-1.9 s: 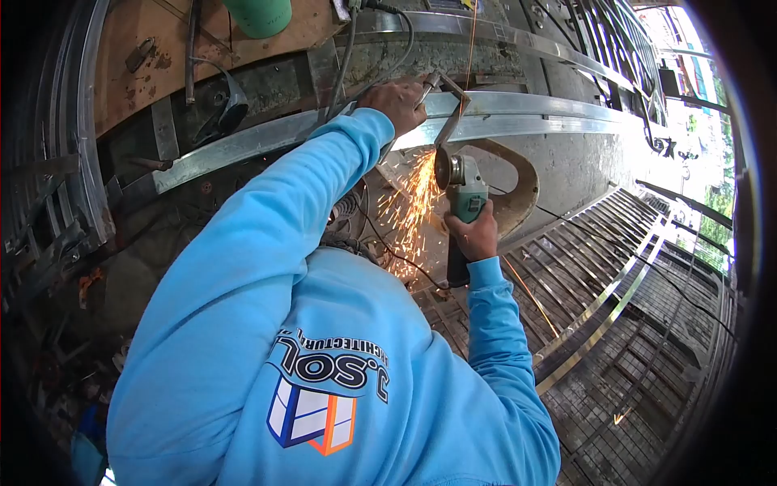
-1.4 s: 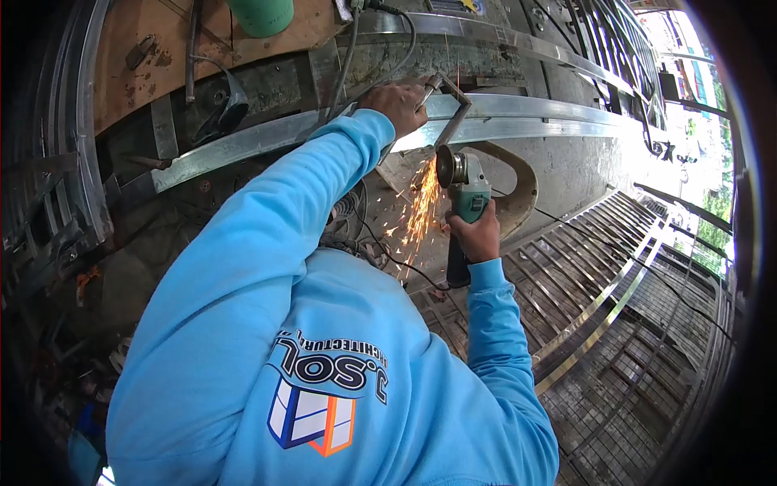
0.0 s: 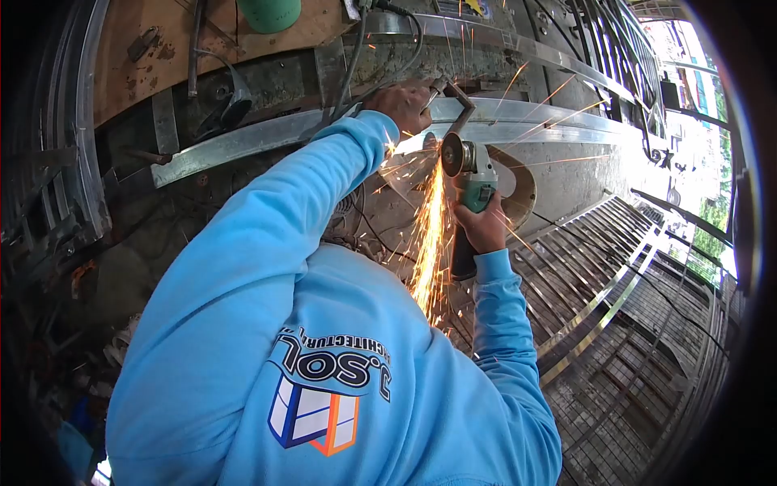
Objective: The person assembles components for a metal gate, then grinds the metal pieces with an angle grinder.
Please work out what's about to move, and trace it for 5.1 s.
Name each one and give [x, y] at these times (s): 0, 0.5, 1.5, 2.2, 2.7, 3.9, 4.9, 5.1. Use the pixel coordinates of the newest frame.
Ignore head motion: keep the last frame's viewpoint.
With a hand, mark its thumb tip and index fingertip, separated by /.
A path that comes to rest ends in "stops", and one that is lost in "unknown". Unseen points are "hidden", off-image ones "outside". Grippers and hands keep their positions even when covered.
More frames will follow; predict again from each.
right hand: [456, 204]/[481, 193] [457, 208]/[480, 193] [454, 208]/[476, 196] [449, 221]/[478, 201] [452, 213]/[479, 203] stops

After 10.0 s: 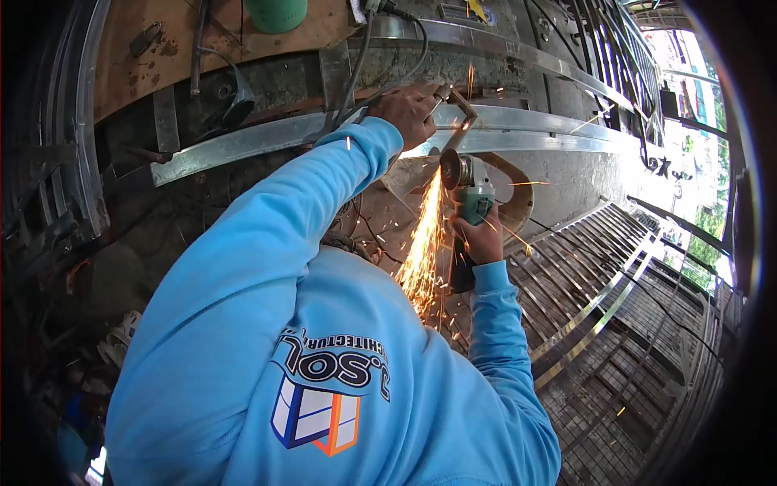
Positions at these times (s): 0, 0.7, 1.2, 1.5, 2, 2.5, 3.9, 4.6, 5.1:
green angle grinder: [476, 203] [476, 202] [474, 203] [467, 209] [475, 203] [472, 205] [507, 322] [570, 319] [576, 219]
bent metal gate latch handle: [448, 95] [448, 95] [447, 95] [447, 95] [447, 94] [446, 95] [439, 110] [428, 120] [428, 120]
left hand: [430, 120]/[427, 104] [431, 121]/[427, 107] [430, 121]/[426, 106] [430, 120]/[428, 104] [431, 121]/[427, 106] [431, 119]/[427, 104] [433, 156]/[442, 136] [453, 300]/[484, 259] [405, 17]/[398, 5]
right hand: [455, 217]/[478, 205] [455, 216]/[481, 204] [453, 219]/[480, 205] [450, 226]/[476, 214] [455, 218]/[480, 206] [453, 220]/[480, 205] [465, 295]/[470, 284] [519, 241]/[505, 230] [513, 206]/[494, 199]

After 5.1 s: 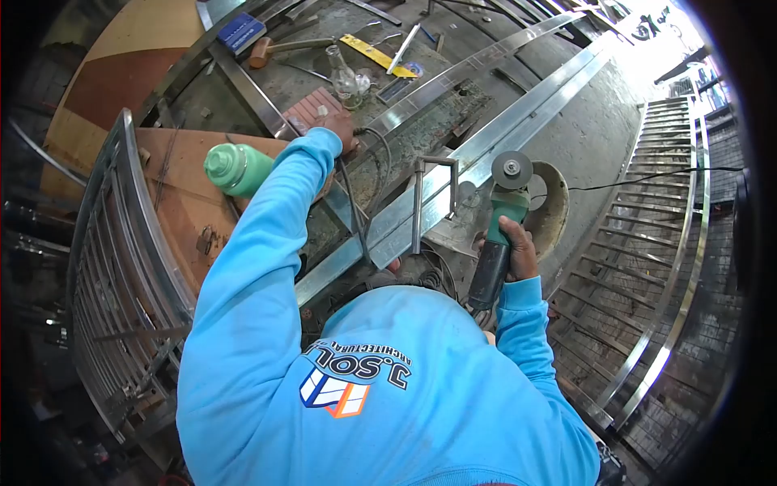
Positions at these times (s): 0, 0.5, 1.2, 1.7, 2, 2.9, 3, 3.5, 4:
green angle grinder: [506, 215] [506, 209] [498, 185] [491, 137] [490, 118] [475, 103] [469, 104] stops
left hand: [354, 135]/[345, 128] [351, 127]/[345, 118] [425, 151]/[420, 120] [492, 198]/[475, 153] [415, 211]/[412, 196] [364, 222]/[362, 215] [353, 226]/[352, 219] [259, 241]/[259, 242] [378, 267]/[371, 267]
right hand: [506, 219]/[497, 220] [508, 207]/[495, 215] [501, 184]/[486, 191] [480, 138]/[482, 146] [482, 120]/[485, 122] [450, 101]/[470, 118] [445, 100]/[464, 120] [462, 99]/[479, 108] [514, 228]/[515, 206]

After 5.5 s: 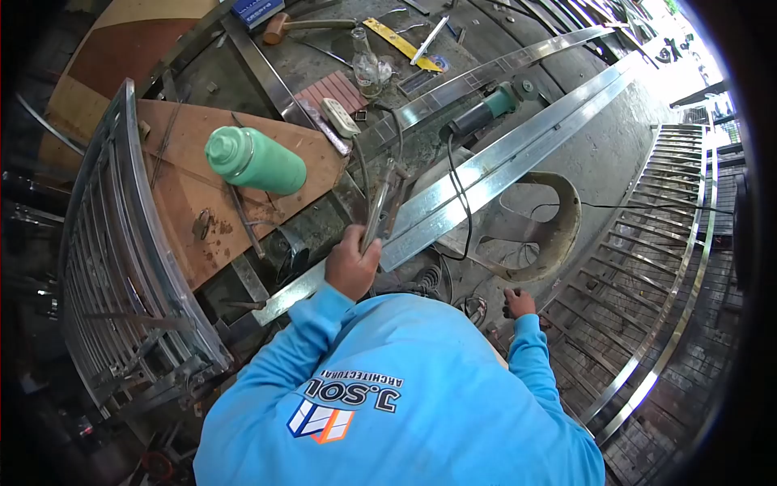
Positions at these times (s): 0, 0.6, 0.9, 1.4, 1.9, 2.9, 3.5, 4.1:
bent metal gate latch handle: [384, 200] [366, 217] [358, 206] [351, 250] [317, 384] [142, 383] [127, 342] [132, 320]
left hand: [378, 241]/[367, 234] [338, 246]/[331, 234] [334, 232]/[327, 222] [328, 305]/[318, 296] [312, 435]/[300, 433] [135, 401]/[137, 405] [114, 360]/[120, 359] [123, 333]/[116, 323]
right hand: [506, 289]/[508, 295] [483, 247]/[495, 250] [474, 242]/[483, 250] [511, 264]/[510, 254] [480, 293]/[482, 284] [350, 366]/[366, 359] [377, 354]/[390, 338] [308, 416]/[325, 417]

